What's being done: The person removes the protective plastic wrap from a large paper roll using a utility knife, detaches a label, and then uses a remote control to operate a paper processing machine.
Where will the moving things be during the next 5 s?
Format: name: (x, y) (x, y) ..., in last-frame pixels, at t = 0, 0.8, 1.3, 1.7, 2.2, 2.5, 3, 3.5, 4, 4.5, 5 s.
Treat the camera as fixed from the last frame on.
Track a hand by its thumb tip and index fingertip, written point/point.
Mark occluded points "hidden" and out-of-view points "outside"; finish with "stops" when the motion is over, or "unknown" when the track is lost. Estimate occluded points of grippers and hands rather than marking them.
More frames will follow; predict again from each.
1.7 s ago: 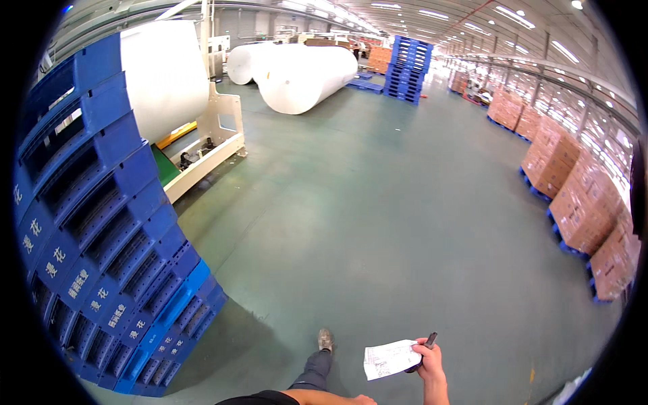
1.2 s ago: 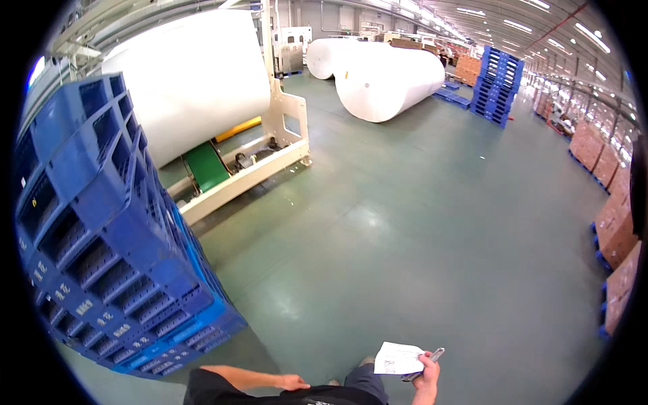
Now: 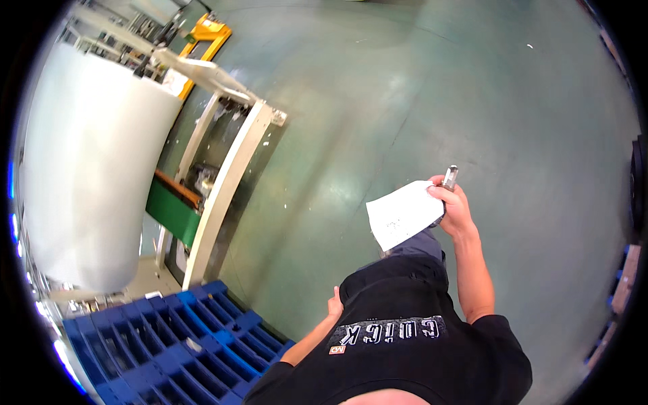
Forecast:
white paper label: (403, 214) (349, 40) (307, 18) outside outside outside outside outside outside (192, 12) (180, 22)
metal utility knife: (449, 184) outside outside outside outside outside outside outside outside outside (172, 10)
left hand: (339, 286)/(343, 301) (341, 139)/(356, 148) (308, 61)/(315, 66) (288, 26)/(294, 29) (265, 13)/(271, 11) outside outside outside outside (178, 8)/(180, 7) (168, 19)/(169, 18)
right hand: (432, 188)/(430, 182) outside outside outside outside outside outside outside outside outside (171, 12)/(172, 12)

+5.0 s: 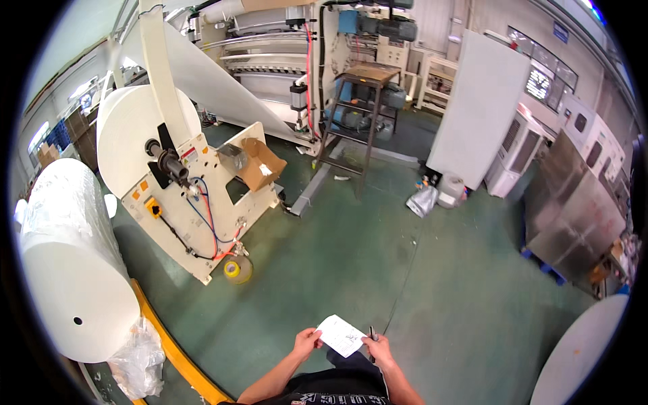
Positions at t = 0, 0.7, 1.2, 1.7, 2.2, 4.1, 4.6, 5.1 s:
white paper label: (341, 335) (315, 212) (274, 184) (274, 184) (274, 184) hidden hidden hidden
metal utility knife: (372, 338) (331, 189) (294, 166) (254, 145) (246, 170) hidden hidden hidden
left hand: (320, 331)/(323, 333) (278, 233)/(280, 234) (290, 270)/(291, 272) (315, 229)/(316, 232) (342, 241)/(343, 240) (305, 382)/(308, 380) (279, 379)/(281, 377) outside
right hand: (362, 338)/(364, 339) (323, 188)/(323, 188) (284, 171)/(288, 171) (252, 144)/(247, 146) (235, 165)/(237, 167) (328, 260)/(327, 260) (272, 308)/(273, 307) (233, 364)/(234, 361)

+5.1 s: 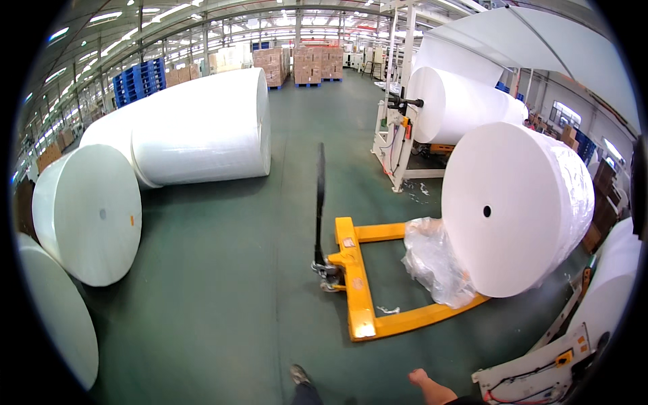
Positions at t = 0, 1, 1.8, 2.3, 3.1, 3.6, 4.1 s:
red remote control: (409, 130) (409, 130) (409, 130) (409, 130) (408, 133) (404, 120) (399, 103)
left hand: outside (220, 283)/(217, 286) (261, 185)/(260, 186) (327, 172)/(327, 174) (412, 147)/(410, 146) (405, 136)/(404, 133) (399, 118)/(401, 121)
right hand: (407, 377)/(409, 379) (294, 265)/(295, 268) (317, 229)/(316, 233) (353, 184)/(353, 186) (368, 185)/(367, 187) (387, 166)/(387, 170) (397, 120)/(402, 124)

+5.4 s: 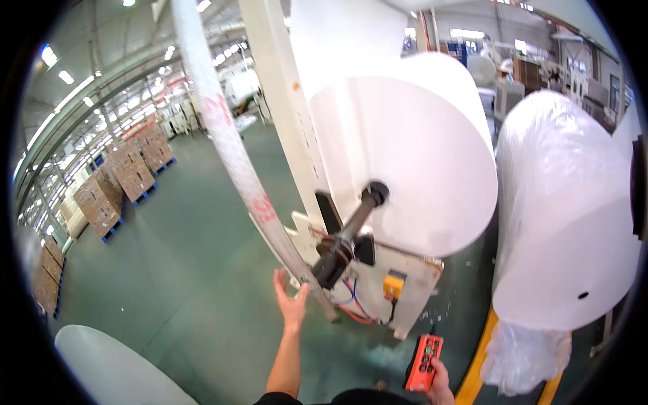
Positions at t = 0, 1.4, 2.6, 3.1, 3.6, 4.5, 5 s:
red remote control: (424, 362) (431, 396) hidden hidden hidden hidden hidden
grey lifting sling with green tip: (255, 197) (334, 221) (569, 378) (599, 278) (603, 255) hidden hidden
left hand: (304, 286)/(279, 272) (385, 321)/(387, 327) (504, 388)/(500, 393) (539, 325)/(535, 334) (549, 302)/(544, 312) (617, 264)/(614, 270) unknown
right hand: (434, 360)/(425, 356) (429, 395)/(427, 386) unknown

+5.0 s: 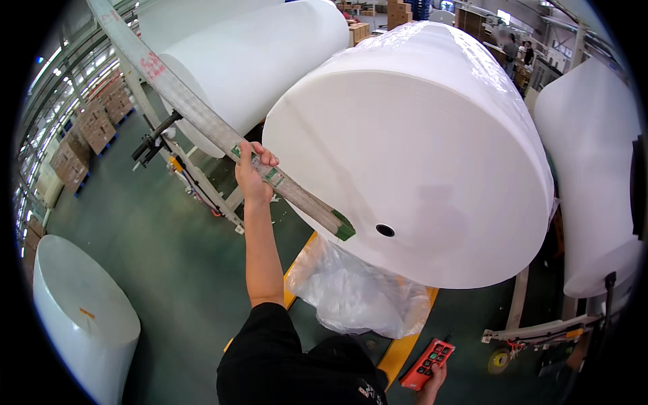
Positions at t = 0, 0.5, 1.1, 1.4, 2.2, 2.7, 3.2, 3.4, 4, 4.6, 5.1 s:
red remote control: (427, 364) (448, 345) (458, 366) (452, 361) (431, 362) (430, 365) (424, 363) stops
grey lifting sling with green tip: (172, 89) (111, 156) (76, 187) (85, 162) (103, 181) (120, 181) (127, 185) (131, 190) (145, 203) (162, 209) (172, 222)
left hand: (242, 143)/(259, 152) (190, 223)/(206, 226) (194, 283)/(220, 282) (208, 273)/(233, 274) (220, 285)/(240, 283) (239, 285)/(258, 283) (254, 290)/(274, 290) unknown
right hand: (435, 364)/(438, 354) (455, 343)/(452, 335) (462, 363)/(459, 357) (456, 359)/(454, 353) (436, 360)/(433, 352) (436, 363)/(432, 355) (430, 362)/(425, 354) (428, 362)/(424, 354) (432, 364)/(427, 355) (433, 362)/(428, 354) (427, 361)/(423, 355)

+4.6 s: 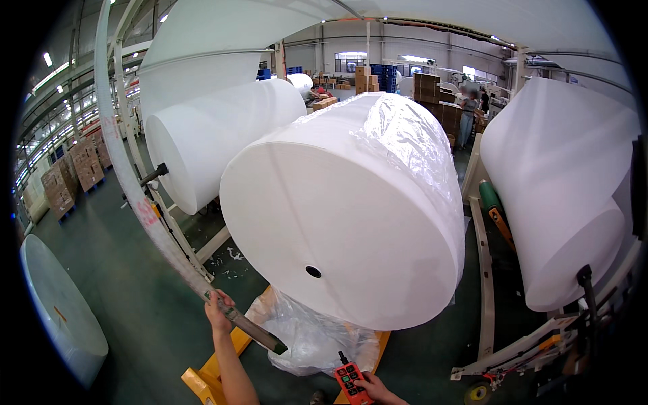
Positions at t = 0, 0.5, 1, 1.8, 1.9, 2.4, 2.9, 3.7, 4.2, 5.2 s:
red remote control: (353, 384) (351, 384) (344, 387) (350, 385) (351, 384) (360, 379) (377, 370) (371, 369) (360, 371) (354, 380)
grey lifting sling with green tip: (145, 214) (149, 222) (146, 224) (167, 229) (170, 231) (179, 237) (213, 204) (268, 200) (269, 189) (276, 221)
left hand: (210, 291)/(222, 294) (215, 297)/(225, 300) (214, 303)/(224, 305) (236, 306)/(245, 308) (237, 307)/(246, 308) (245, 308)/(254, 310) (241, 240)/(246, 238) (284, 213)/(289, 225) (290, 222)/(289, 226) (306, 246)/(302, 249)
right hand: (356, 381)/(354, 375) (352, 381)/(351, 377) (345, 384)/(345, 379) (351, 381)/(351, 377) (352, 380)/(352, 376) (363, 375)/(361, 369) (383, 361)/(377, 355) (379, 359)/(375, 354) (367, 364)/(365, 356) (364, 375)/(366, 369)

